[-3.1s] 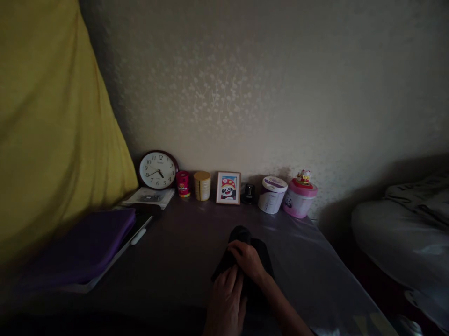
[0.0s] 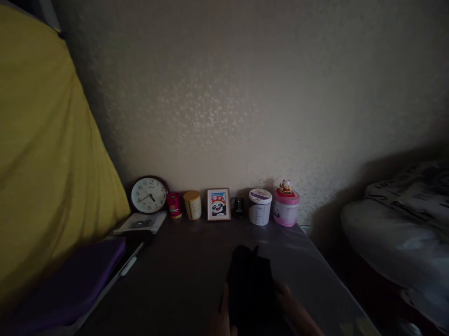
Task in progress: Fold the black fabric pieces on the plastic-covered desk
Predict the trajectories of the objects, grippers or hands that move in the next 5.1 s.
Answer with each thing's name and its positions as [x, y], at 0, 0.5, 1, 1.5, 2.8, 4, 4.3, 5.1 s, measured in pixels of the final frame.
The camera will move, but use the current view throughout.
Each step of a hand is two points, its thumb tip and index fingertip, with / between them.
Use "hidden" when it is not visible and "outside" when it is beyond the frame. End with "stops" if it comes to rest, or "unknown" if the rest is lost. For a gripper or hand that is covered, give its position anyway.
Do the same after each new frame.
left hand: [239, 318]/[231, 295] [230, 331]/[227, 286] [230, 323]/[225, 289] [227, 324]/[228, 312] [229, 328]/[226, 294] [230, 323]/[223, 293] [227, 333]/[222, 294] [223, 330]/[224, 290]
right hand: [270, 276]/[263, 276] [261, 270]/[262, 267] [228, 257]/[232, 254] [226, 260]/[227, 258] [231, 248]/[231, 256] [265, 273]/[266, 273] [257, 262]/[258, 267] [232, 255]/[234, 251]

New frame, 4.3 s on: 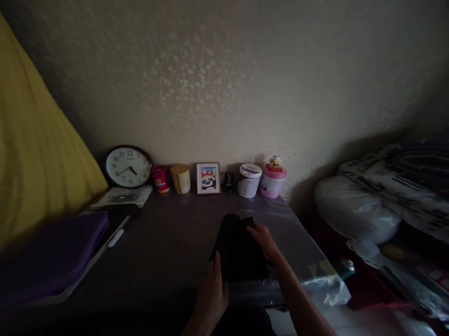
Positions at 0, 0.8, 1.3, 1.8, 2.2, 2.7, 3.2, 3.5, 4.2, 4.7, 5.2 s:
black folding umbrella: [237, 250] [235, 251] [231, 251] [232, 248] [234, 246] [232, 247] [235, 247] [234, 247] [233, 246] [231, 246] [228, 246]
left hand: [222, 281]/[217, 254] [218, 279]/[219, 251] [220, 283]/[215, 261] [224, 270]/[228, 266] [224, 269]/[224, 249] [220, 285]/[221, 252] [217, 284]/[220, 251] [217, 283]/[220, 250] [218, 283]/[220, 249] [216, 284]/[220, 251] [218, 277]/[215, 248]
right hand: [248, 227]/[248, 231] [224, 222]/[226, 219] [219, 226]/[223, 220] [219, 232]/[214, 231] [218, 237]/[212, 237] [223, 224]/[218, 229] [256, 220]/[255, 219] [257, 231]/[254, 235] [250, 230]/[249, 234] [232, 218]/[232, 219] [220, 223]/[222, 217]

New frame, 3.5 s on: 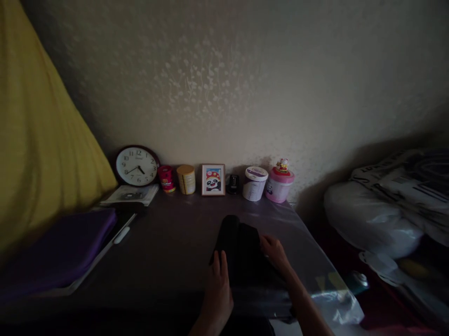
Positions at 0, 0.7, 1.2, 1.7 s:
right hand: [262, 236]/[259, 241] [254, 235]/[253, 240] [235, 222]/[236, 223] [223, 226]/[226, 220]

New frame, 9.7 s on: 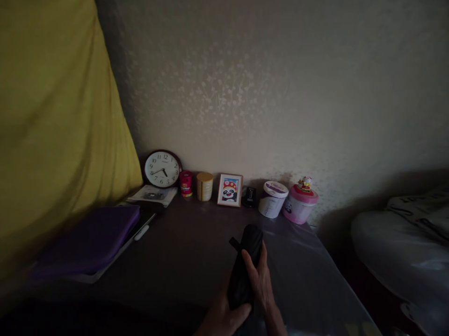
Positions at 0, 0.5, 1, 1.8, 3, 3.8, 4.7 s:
black folding umbrella: [245, 269] [243, 271] [244, 270] [243, 273] [240, 276] [237, 273] [235, 254]
left hand: [250, 308]/[244, 267] [233, 301]/[231, 262] [226, 299]/[233, 264] [228, 306]/[235, 274] [215, 313]/[229, 277] [222, 294]/[218, 273] [216, 282]/[215, 280]
right hand: [246, 251]/[260, 240] [248, 259]/[247, 261] [244, 272]/[243, 278] [237, 260]/[235, 265] [249, 268]/[249, 270] [274, 271]/[271, 277] unknown

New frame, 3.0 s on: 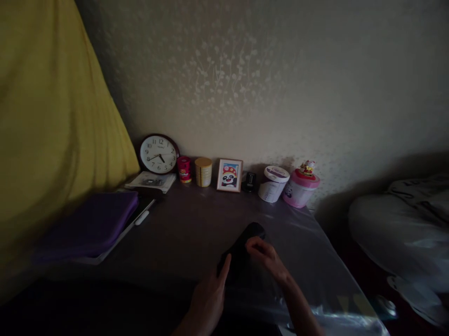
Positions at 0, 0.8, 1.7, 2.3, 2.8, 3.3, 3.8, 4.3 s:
black folding umbrella: [240, 256] [237, 253] [235, 236] [233, 236] [249, 238] [237, 242] [247, 251] [255, 257]
left hand: [217, 287]/[229, 256] [223, 271]/[219, 253] [216, 261]/[216, 259] [222, 257]/[217, 263] [222, 265]/[213, 279] [235, 266]/[233, 279] [235, 284]/[227, 263] [231, 287]/[231, 260]
right hand: [249, 248]/[248, 250] [273, 251]/[269, 255] unknown

